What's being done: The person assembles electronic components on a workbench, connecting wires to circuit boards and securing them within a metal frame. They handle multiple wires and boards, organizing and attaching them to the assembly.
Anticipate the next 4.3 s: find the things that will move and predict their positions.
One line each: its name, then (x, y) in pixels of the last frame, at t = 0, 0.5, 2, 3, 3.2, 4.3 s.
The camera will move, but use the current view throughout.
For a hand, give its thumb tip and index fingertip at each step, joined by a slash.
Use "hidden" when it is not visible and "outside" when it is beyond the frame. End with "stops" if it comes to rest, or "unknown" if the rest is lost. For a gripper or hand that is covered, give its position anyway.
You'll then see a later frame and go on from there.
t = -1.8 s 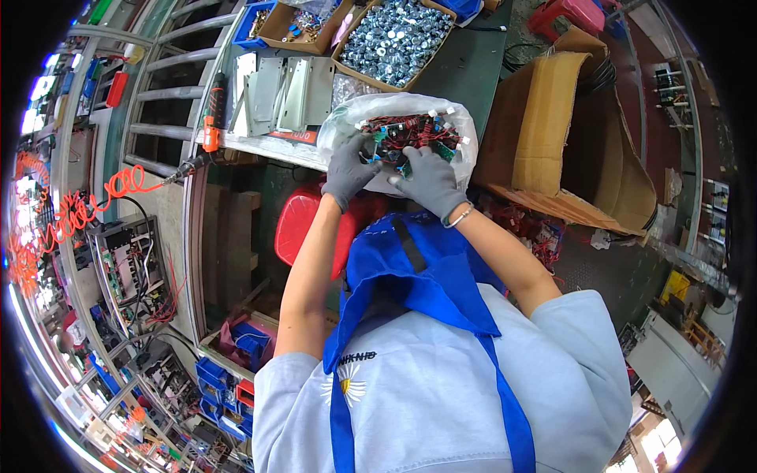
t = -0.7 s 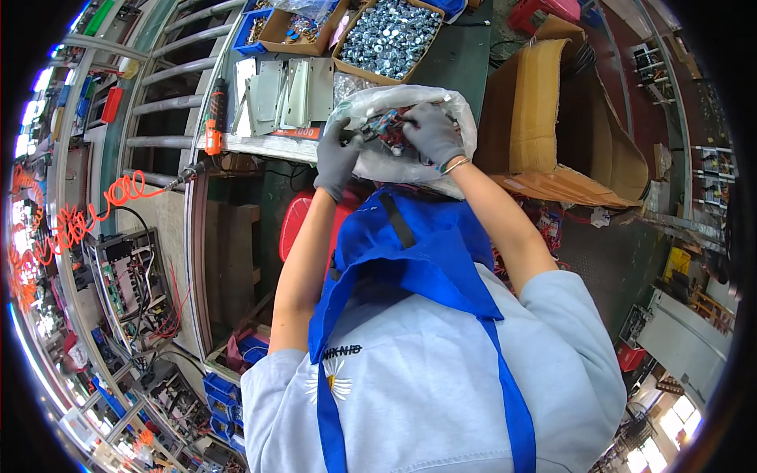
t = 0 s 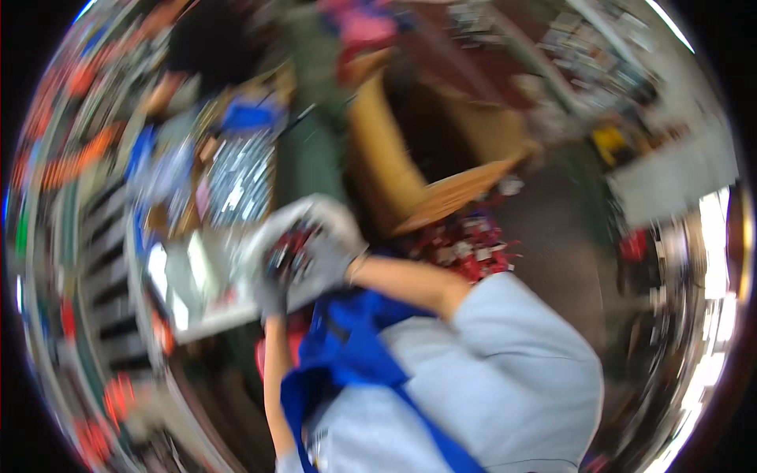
bunch of small green circuit boards with red-black wires: hidden hidden (344, 252) (376, 263) (388, 263) (404, 270)
left hand: (289, 267)/(270, 253) (273, 251)/(261, 246) (314, 261)/(317, 255) (274, 278)/(261, 257) (274, 274)/(258, 251) (306, 268)/(289, 238)
right hand: (305, 269)/(304, 252) (318, 240)/(322, 238) (332, 234)/(324, 247) (380, 246)/(371, 270) (393, 246)/(386, 270) (410, 253)/(403, 276)

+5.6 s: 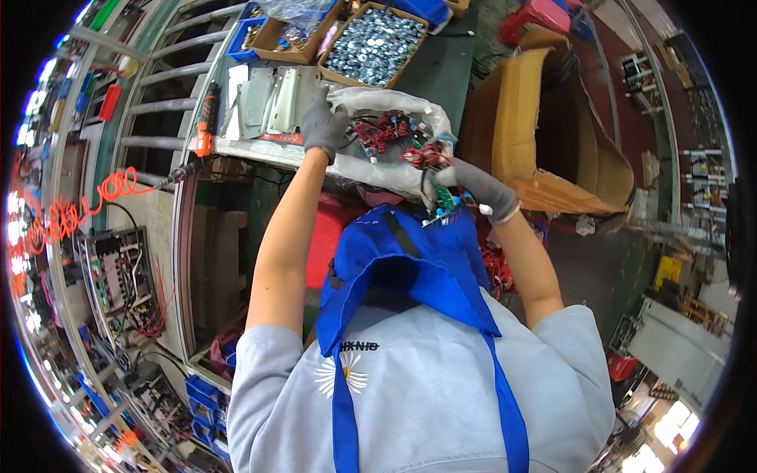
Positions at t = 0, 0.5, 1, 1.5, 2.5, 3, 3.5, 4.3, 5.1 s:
white plastic bag of wired boards: (386, 136) (376, 131) (366, 111) stops
bundle of long red wires: (161, 313) (161, 313) (161, 313) (161, 313) (161, 313) (161, 313) (161, 313) (157, 317) (163, 337)
left hand: (342, 106)/(328, 89) (309, 212)/(295, 205) (354, 351)/(353, 355) (324, 350)/(316, 349) (239, 406)/(235, 403) (131, 364)/(131, 363) (154, 354)/(159, 351) (159, 334)/(160, 332) (142, 345)/(151, 337)
right hand: (437, 178)/(435, 201) (362, 118)/(373, 101) (368, 130)/(361, 107) (318, 268)/(301, 253) (226, 377)/(216, 371) (110, 279)/(104, 266) (148, 301)/(147, 293) (144, 320)/(148, 316) (154, 328)/(157, 319)

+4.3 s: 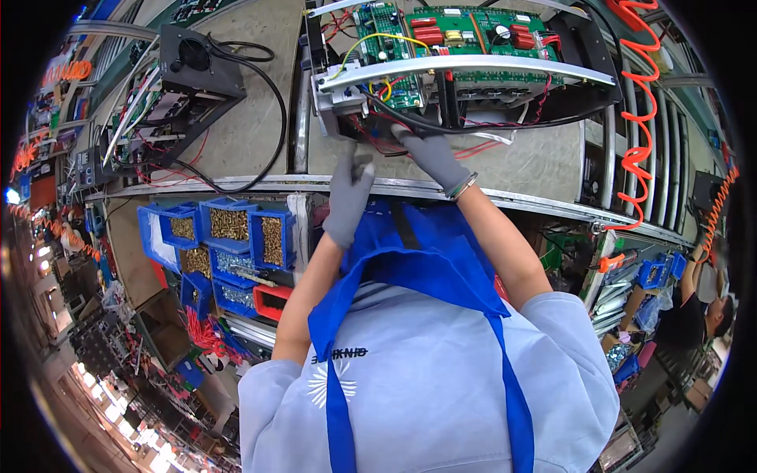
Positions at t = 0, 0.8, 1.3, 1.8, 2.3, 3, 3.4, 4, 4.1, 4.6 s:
bundle of long red wires: (396, 147) (375, 181) (383, 137) (396, 179) (398, 180) (395, 182) (406, 169) (403, 169) (403, 167) (399, 174)
left hand: (371, 163)/(363, 149) (387, 198)/(401, 202) (405, 175)/(407, 167) (371, 113)/(384, 114) (448, 201)/(444, 211) (434, 177)/(436, 182) (451, 170)/(454, 175) (446, 161)/(446, 158) (444, 161)/(447, 159) (432, 167)/(443, 169)
right hand: (395, 130)/(393, 125) (378, 148)/(383, 132) (376, 146)/(385, 135) (423, 227)/(415, 198) (458, 206)/(457, 198) (432, 137)/(422, 147) (438, 138)/(437, 134) (439, 115)/(432, 120) (434, 117)/(428, 121) (426, 121)/(423, 121)

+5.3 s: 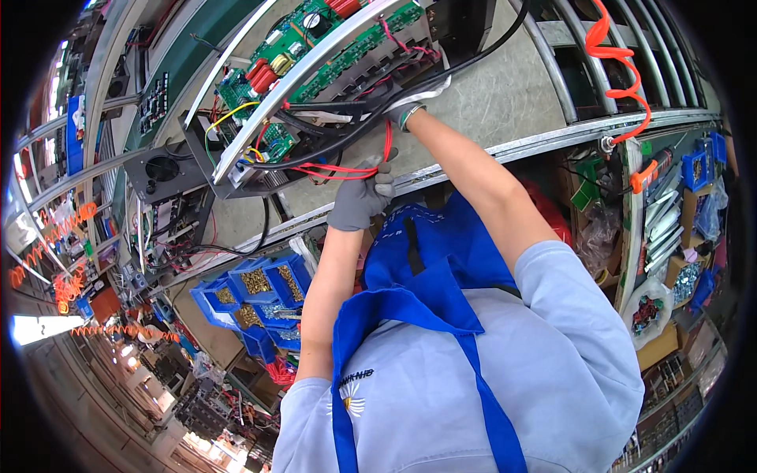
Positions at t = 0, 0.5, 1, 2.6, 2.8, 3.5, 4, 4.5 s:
metal chassis with green circuit board and silver rails: (325, 73) (325, 73) (325, 73) (347, 48) (344, 46) (338, 52) (333, 59) (333, 59)
bundle of long red wires: (355, 173) (327, 143) (319, 147) hidden hidden hidden hidden hidden
left hand: (374, 156)/(387, 153) (382, 98)/(371, 81) (239, 198)/(256, 190) (273, 112)/(271, 104) (278, 130)/(275, 123) (489, 53)/(479, 47) (504, 72)/(464, 45) (451, 65)/(457, 82)
right hand: (356, 97)/(358, 92) (423, 147)/(425, 143) outside outside outside outside outside (479, 8)/(465, 11)

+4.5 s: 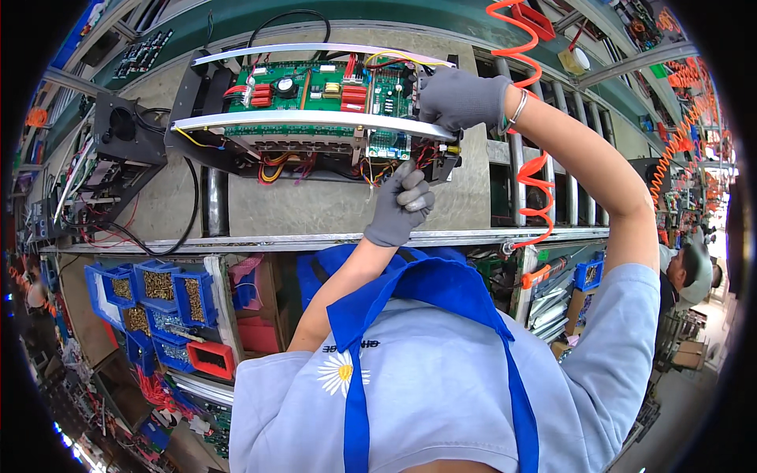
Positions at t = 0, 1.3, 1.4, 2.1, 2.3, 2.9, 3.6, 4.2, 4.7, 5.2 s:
left hand: (399, 160)/(398, 175) (389, 145)/(407, 141) (392, 144)/(410, 142) (385, 145)/(395, 135) (389, 144)/(399, 134) (398, 162)/(408, 157) (411, 93)/(422, 70) (422, 65)/(423, 28) (424, 89)/(416, 57) (418, 71)/(414, 59)
right hand: (442, 126)/(431, 124) (434, 131)/(426, 125) (439, 133)/(435, 128) (430, 123)/(425, 122) (439, 123)/(434, 120) (433, 108)/(436, 102) (441, 105)/(433, 99) (438, 90)/(437, 85) (434, 106)/(441, 103) (438, 111)/(446, 113)

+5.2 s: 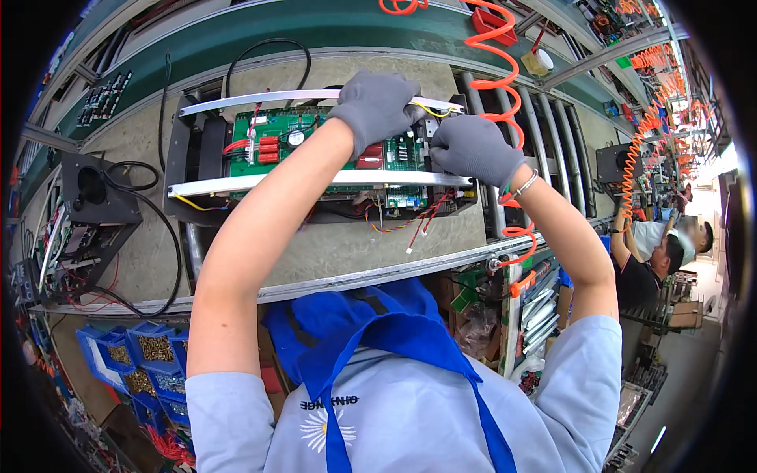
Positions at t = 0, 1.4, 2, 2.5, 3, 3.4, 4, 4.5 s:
left hand: (416, 112)/(409, 97) (418, 112)/(408, 106) (419, 111)/(415, 104) (426, 101)/(431, 65) (443, 239)/(429, 234) (454, 190)/(454, 174) (453, 149)/(470, 144) (439, 160)/(449, 157)
right hand: (439, 153)/(445, 153) (441, 149)/(450, 149) (435, 147)/(443, 144) (437, 137)/(440, 131) (468, 222)/(461, 206) (444, 220)/(444, 217) (437, 189)/(435, 202) (437, 188)/(436, 196)

